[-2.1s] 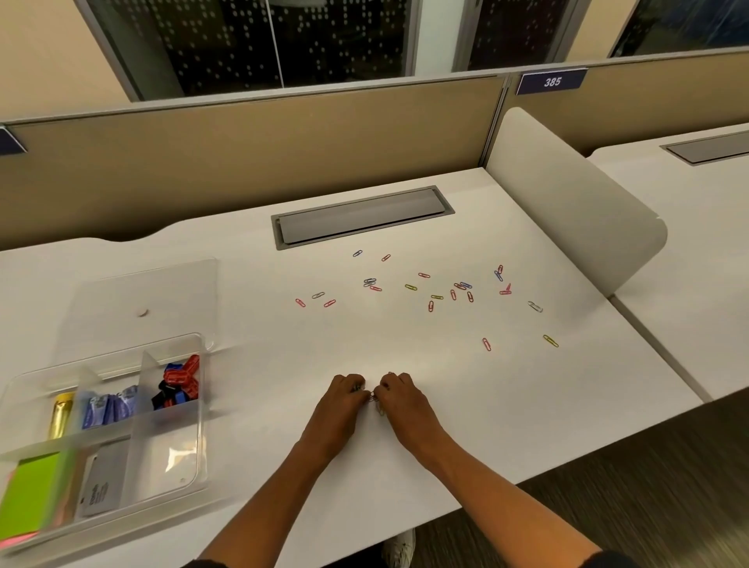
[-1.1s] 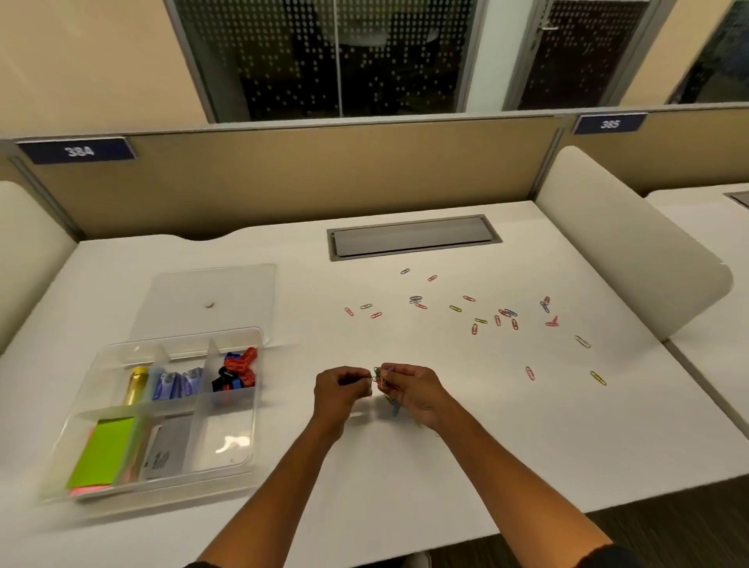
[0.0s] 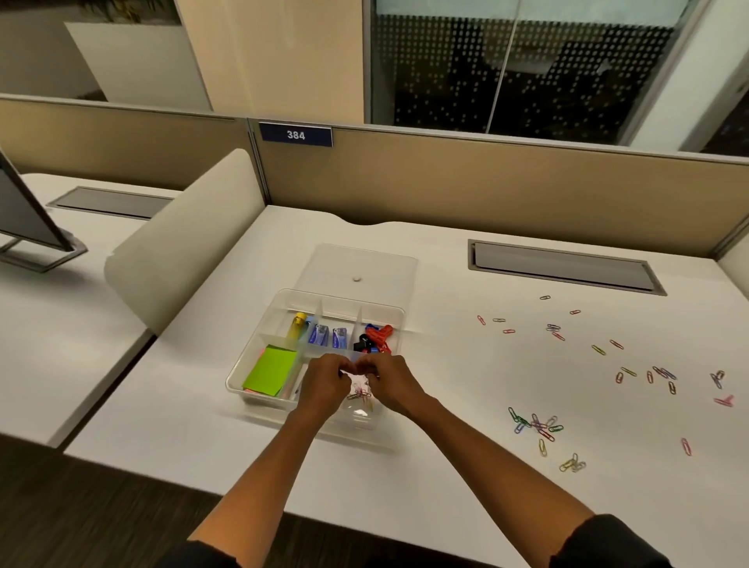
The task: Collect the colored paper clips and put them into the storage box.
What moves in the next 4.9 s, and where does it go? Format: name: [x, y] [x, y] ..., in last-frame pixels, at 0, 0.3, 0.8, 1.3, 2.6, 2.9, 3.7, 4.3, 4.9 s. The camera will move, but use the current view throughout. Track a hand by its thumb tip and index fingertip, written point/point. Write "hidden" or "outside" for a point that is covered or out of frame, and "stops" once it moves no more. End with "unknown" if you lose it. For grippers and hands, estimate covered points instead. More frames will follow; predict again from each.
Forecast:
bunch of colored paper clips: [359, 385] [370, 398] [370, 398] [370, 398] [370, 398] [370, 398] [370, 398] hidden hidden
bunch of colored paper clips: [536, 425] [536, 425] [536, 425] [548, 429] [546, 429] [539, 411] [372, 367] [371, 381] [369, 393]
left hand: [345, 376]/[354, 366] [372, 360]/[376, 350] [478, 419]/[483, 396] [523, 438]/[532, 431] [532, 421]/[537, 430] [517, 410]/[523, 409] [363, 377]/[367, 373] [409, 350]/[404, 348] [517, 379]/[496, 353]
right hand: [373, 371]/[356, 361] [404, 355]/[391, 344] [528, 435]/[566, 424] [570, 457]/[568, 439] [558, 432]/[552, 430] [547, 410]/[547, 406] [379, 367]/[379, 363] [430, 357]/[428, 344] [636, 430]/[670, 425]

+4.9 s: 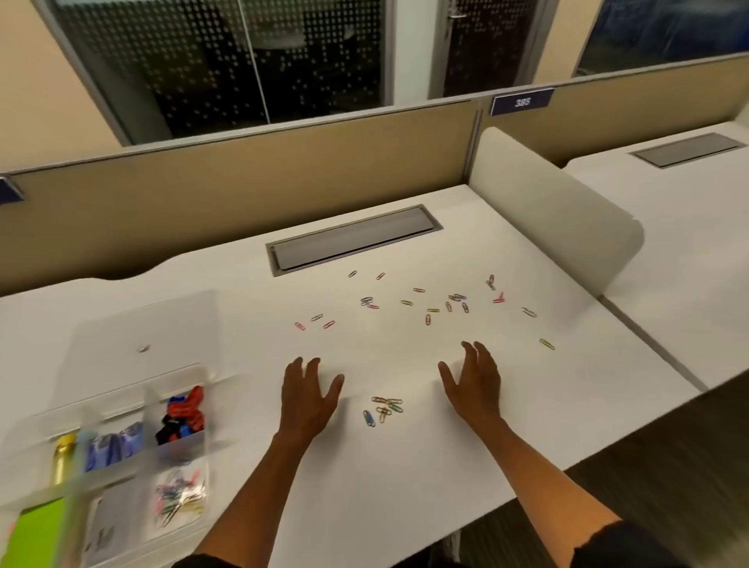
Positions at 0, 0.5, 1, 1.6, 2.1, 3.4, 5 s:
pile of colored paper clips: [432, 303] [432, 303] [432, 303] [413, 305] [401, 313] [397, 324] [403, 398]
left hand: [338, 376]/[315, 358] [365, 332]/[327, 319] [359, 317]/[317, 308] [398, 305]/[377, 283] [381, 300]/[361, 282] [398, 328]/[392, 307] [409, 399]/[394, 366]
right hand: [445, 365]/[466, 345] [513, 331]/[542, 313] [489, 299]/[514, 279] [427, 304]/[432, 278] [410, 299]/[412, 274] [411, 330]/[397, 307] [410, 395]/[399, 363]

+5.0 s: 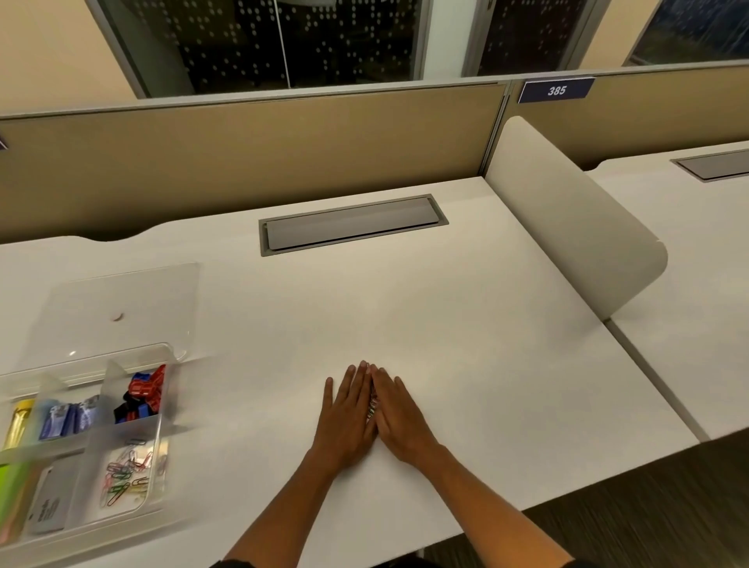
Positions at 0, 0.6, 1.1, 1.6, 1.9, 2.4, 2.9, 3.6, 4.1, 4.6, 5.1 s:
pile of colored paper clips: [372, 405] [376, 394] [374, 385] [370, 384] [368, 390] [348, 386] [236, 395] [116, 463] [122, 470] [127, 477] [127, 477]
left hand: [378, 408]/[368, 370] [355, 417]/[339, 365] [372, 403]/[355, 361] [373, 392]/[375, 388] [363, 394]/[362, 398] [334, 396]/[331, 391] [224, 408]/[219, 402] [92, 473]/[91, 463] [128, 437]/[131, 423] [257, 415]/[260, 395] [309, 420]/[315, 386]
right hand: [380, 403]/[373, 368] [399, 431]/[409, 352] [375, 405]/[383, 350] [377, 391]/[369, 385] [381, 387]/[375, 387] [360, 379]/[359, 375] [245, 395]/[244, 390] [107, 452]/[108, 443] [171, 408]/[159, 403] [318, 392]/[318, 373] [398, 424]/[399, 389]

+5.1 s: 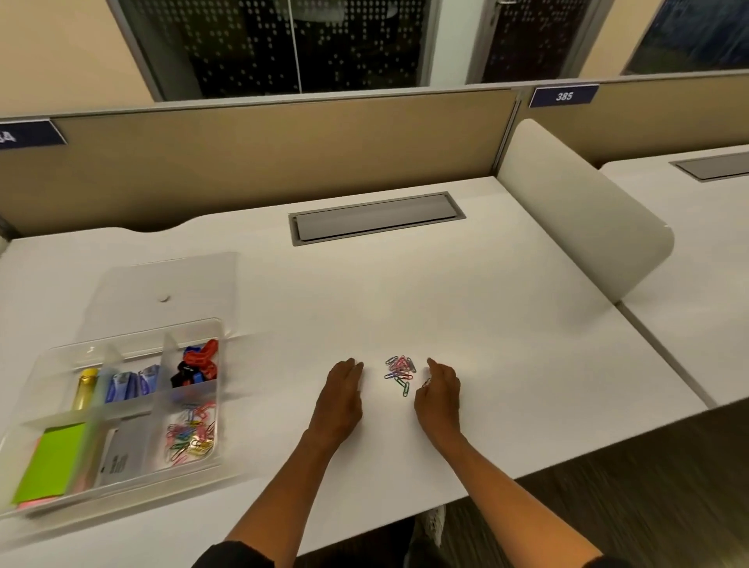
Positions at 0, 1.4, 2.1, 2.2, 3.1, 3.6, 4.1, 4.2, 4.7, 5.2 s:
bunch of colored paper clips: [400, 371] [396, 377] [359, 361] [342, 357] [186, 417] [188, 425] [190, 434] stops
left hand: [352, 387]/[356, 357] [394, 379]/[399, 375] [347, 369]/[345, 365] [331, 367]/[329, 362] [174, 424]/[169, 422] [191, 393]/[191, 388] [314, 378]/[313, 365] [337, 388]/[335, 373] [392, 416]/[389, 390] [404, 406]/[404, 399]
right hand: [433, 391]/[432, 361] [409, 377]/[399, 376] [376, 362]/[376, 358] [356, 360]/[356, 355] [187, 407]/[186, 396] [243, 374]/[226, 373] [398, 375]/[380, 355] [410, 381]/[387, 361] [415, 400]/[403, 386] [420, 392]/[411, 388]

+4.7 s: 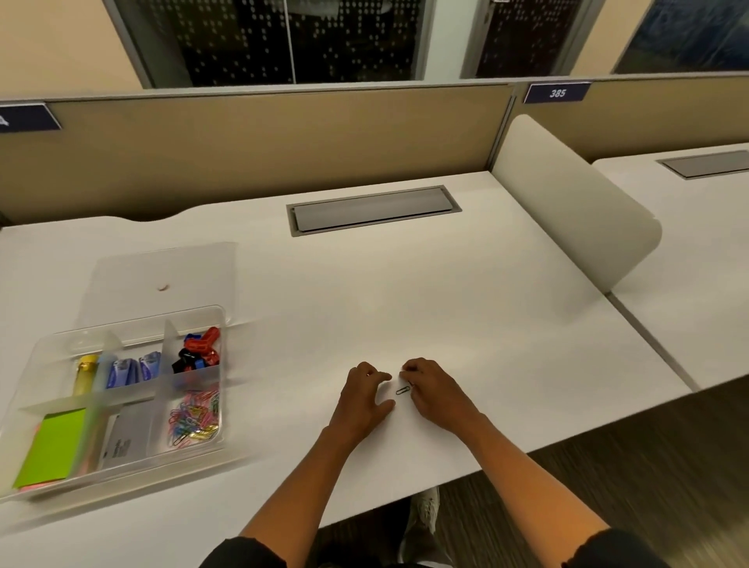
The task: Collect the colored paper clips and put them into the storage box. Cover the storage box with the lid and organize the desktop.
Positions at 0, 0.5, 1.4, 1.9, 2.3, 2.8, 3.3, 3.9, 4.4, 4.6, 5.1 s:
few colored paper clips: [403, 388] [406, 383] [404, 382] [376, 369] [306, 357] [207, 365] [178, 390] [201, 420] stops
left hand: [394, 400]/[390, 375] [405, 390]/[404, 384] [392, 389]/[393, 390] [355, 373]/[362, 368] [288, 359]/[296, 352] [157, 368]/[193, 361] [121, 382]/[167, 375] [65, 323]/[105, 325] [37, 314]/[45, 320] [54, 318]/[55, 316] [57, 325]/[62, 311]
right hand: [415, 385]/[403, 372] [420, 377]/[410, 373] [423, 384]/[413, 378] [385, 367]/[385, 361] [313, 354]/[307, 349] [221, 355]/[198, 354] [194, 373]/[168, 372] [234, 298]/[226, 286] [231, 296]/[240, 290] [228, 301]/[221, 297] [224, 301]/[225, 286]

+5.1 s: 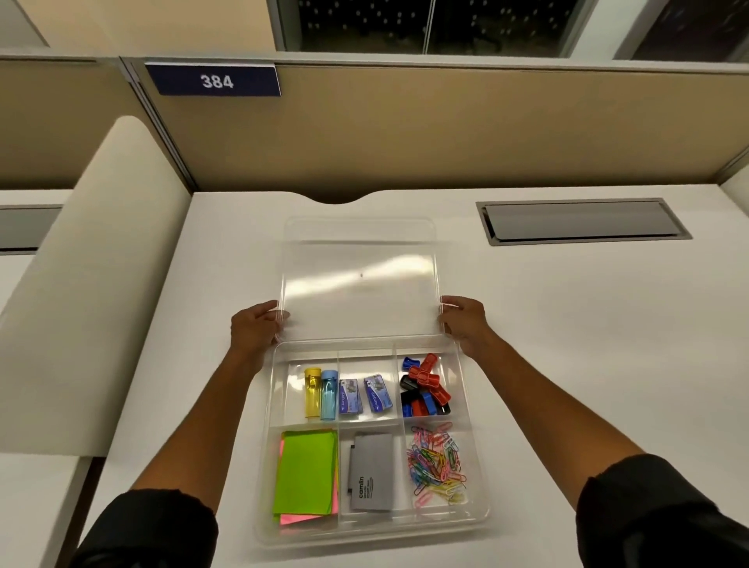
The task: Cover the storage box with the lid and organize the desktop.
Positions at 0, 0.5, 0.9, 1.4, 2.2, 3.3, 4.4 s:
clear plastic lid: [360, 276] [369, 273] [373, 339] [367, 408] [365, 410] [365, 411] [380, 451]
left hand: [278, 325]/[277, 307] [285, 329]/[282, 313] [275, 356]/[277, 342] [265, 398]/[266, 379] [294, 351]/[286, 336] [288, 336]/[286, 345] [394, 507]/[340, 452]
right hand: [441, 323]/[437, 303] [455, 323]/[461, 306] [473, 347]/[469, 337] [471, 393]/[458, 367] [472, 347]/[461, 345] [456, 339]/[451, 337] [424, 512]/[443, 441]

